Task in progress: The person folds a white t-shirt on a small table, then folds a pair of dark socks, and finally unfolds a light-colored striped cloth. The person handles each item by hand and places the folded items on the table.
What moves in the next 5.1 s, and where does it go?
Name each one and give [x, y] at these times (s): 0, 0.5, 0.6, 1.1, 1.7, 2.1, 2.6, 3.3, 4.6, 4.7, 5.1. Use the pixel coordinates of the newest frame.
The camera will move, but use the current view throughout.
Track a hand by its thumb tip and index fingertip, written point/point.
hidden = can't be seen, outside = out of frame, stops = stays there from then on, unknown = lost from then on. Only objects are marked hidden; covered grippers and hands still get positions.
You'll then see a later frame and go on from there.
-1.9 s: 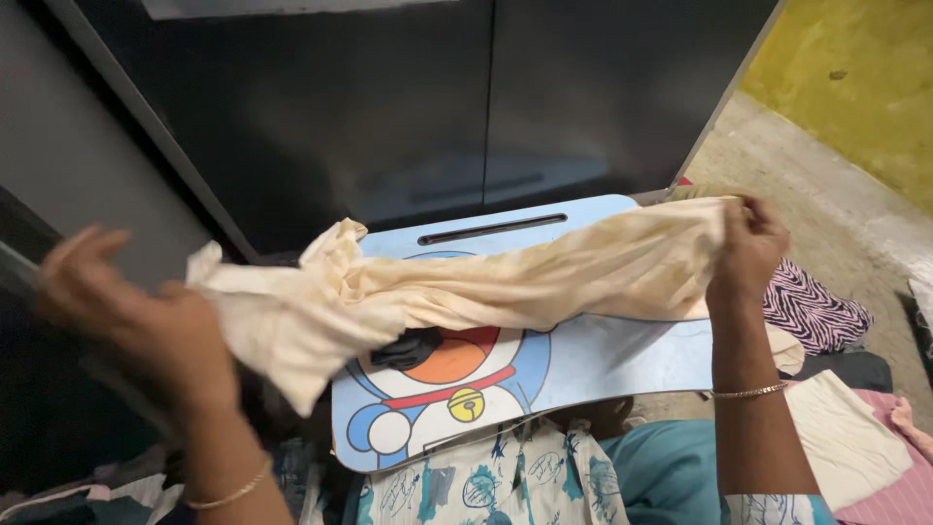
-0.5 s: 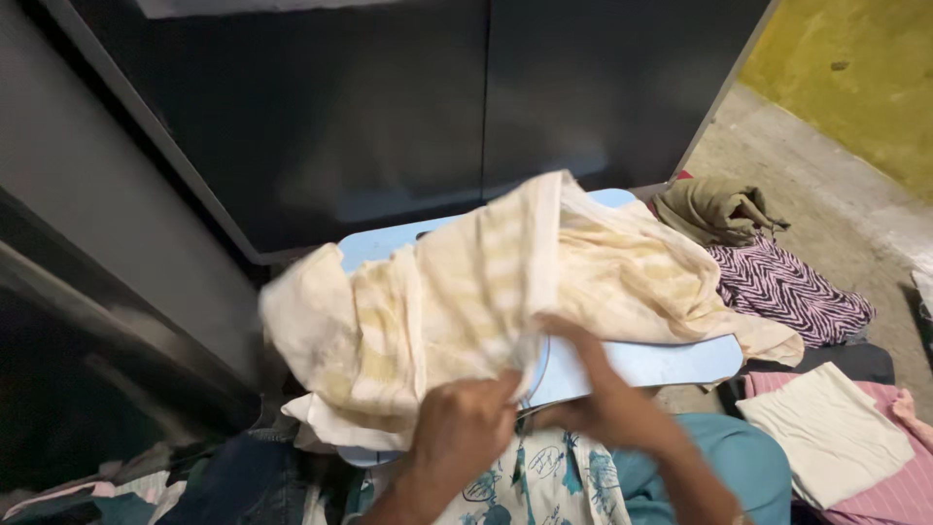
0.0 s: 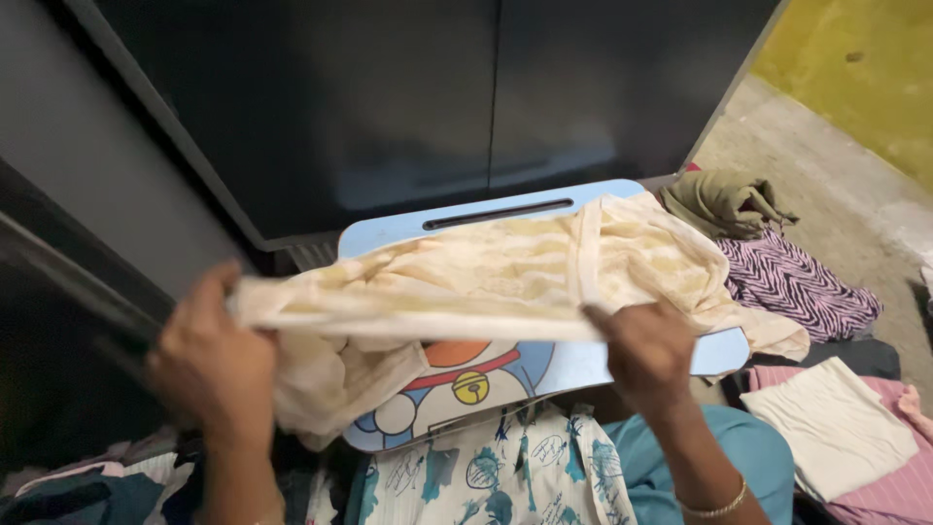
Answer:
cream striped cloth: [503, 284] [522, 299] [537, 298] [543, 154] [561, 287] [551, 280] [514, 259] [566, 246] [520, 218] [515, 203] [512, 229]
left hand: [231, 300]/[226, 274] [254, 345]/[243, 327] [257, 352]/[251, 332] [150, 81]/[141, 18] [373, 358]/[366, 298] [386, 283]/[391, 280] [470, 248]/[458, 212] [320, 244]/[337, 221] [115, 77]/[138, 63] [96, 74]/[121, 58] [128, 64]/[164, 66]
right hand: [622, 330]/[590, 305] [851, 306]/[861, 279] [868, 298]/[872, 281] [908, 171]/[906, 142] [712, 338]/[695, 306] [777, 313]/[766, 286] [663, 295]/[648, 266] [774, 169]/[767, 132] [816, 147]/[800, 127] [817, 151]/[797, 131] [779, 148]/[754, 138]

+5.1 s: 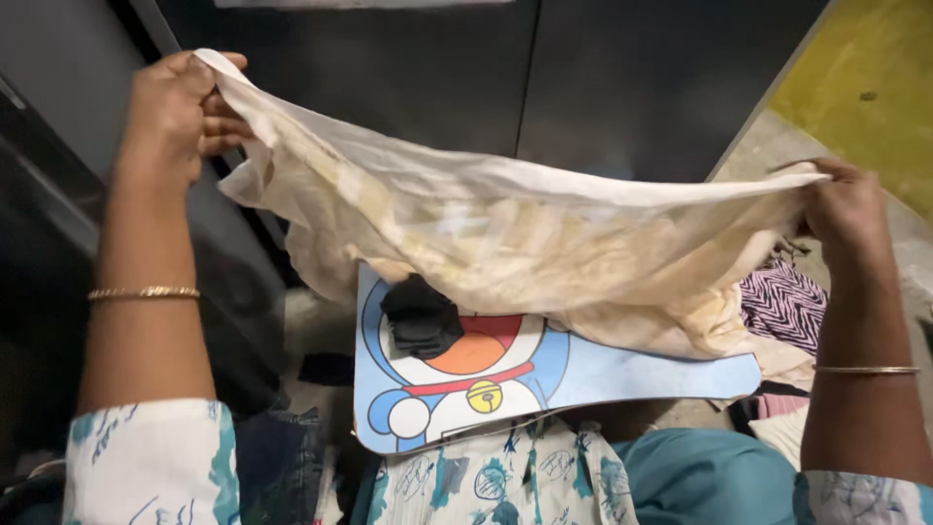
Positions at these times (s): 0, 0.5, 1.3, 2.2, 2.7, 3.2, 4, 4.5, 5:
cream striped cloth: [547, 241] [559, 213] [576, 318] [524, 240] [552, 308] [552, 308] [551, 311] [557, 340] [555, 342]
left hand: [199, 62]/[230, 66] [172, 55]/[201, 46] [489, 450]/[476, 425] [212, 40]/[183, 20] [454, 258]/[464, 217] [470, 389]/[474, 367] [408, 383]/[421, 376] [125, 392]/[151, 388] [232, 370]/[234, 367]
right hand: [815, 178]/[791, 167] [887, 162]/[891, 144] [492, 454]/[486, 444] [865, 328]/[875, 325] [656, 417]/[658, 400] [530, 380]/[533, 370] [504, 403]/[512, 392] outside [589, 389]/[586, 377]

